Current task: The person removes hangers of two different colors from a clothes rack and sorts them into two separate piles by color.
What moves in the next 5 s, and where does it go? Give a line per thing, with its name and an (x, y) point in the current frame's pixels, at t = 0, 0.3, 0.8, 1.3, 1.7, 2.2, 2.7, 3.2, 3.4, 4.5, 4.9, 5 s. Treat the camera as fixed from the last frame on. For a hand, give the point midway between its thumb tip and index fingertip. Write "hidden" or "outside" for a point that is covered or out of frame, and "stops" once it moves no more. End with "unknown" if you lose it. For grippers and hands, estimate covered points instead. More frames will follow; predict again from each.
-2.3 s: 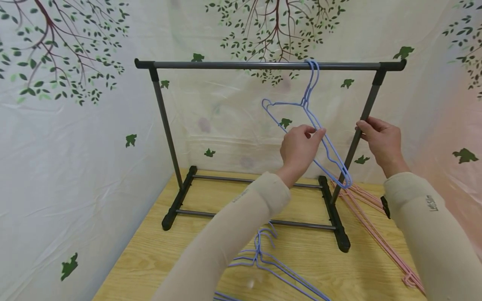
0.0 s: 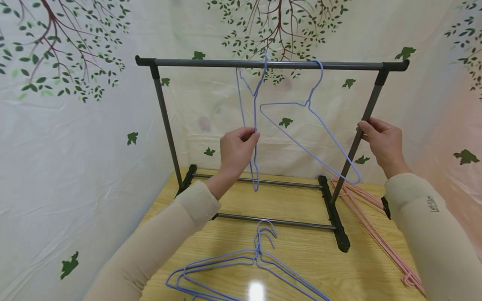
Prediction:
blue wire hanger: (250, 124) (239, 126) (233, 135) (230, 140) (229, 153) (237, 177) (250, 198) (258, 218) (259, 229) (257, 260) (256, 269) (256, 269)
left hand: (260, 133) (248, 138) (231, 150) (214, 155) (209, 164) (214, 182) (227, 196) (232, 211) (232, 220) (232, 249) (232, 253) (232, 254)

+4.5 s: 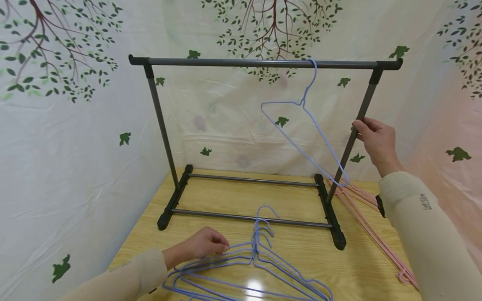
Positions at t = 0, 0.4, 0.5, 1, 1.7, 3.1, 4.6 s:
blue wire hanger: (254, 260) (253, 269) stops
left hand: (228, 249) (229, 254) (229, 254) (231, 247) (244, 204) (300, 125) (316, 129)

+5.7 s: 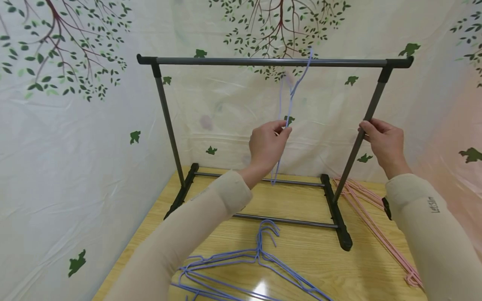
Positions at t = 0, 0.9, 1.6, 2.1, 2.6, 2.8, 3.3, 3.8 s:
blue wire hanger: (287, 119) (284, 112) (271, 146) (264, 166) (264, 189) (263, 198) (262, 221) hidden
left hand: (291, 125) (260, 125) (245, 145) (240, 163) (240, 183) (239, 190) (237, 209) unknown

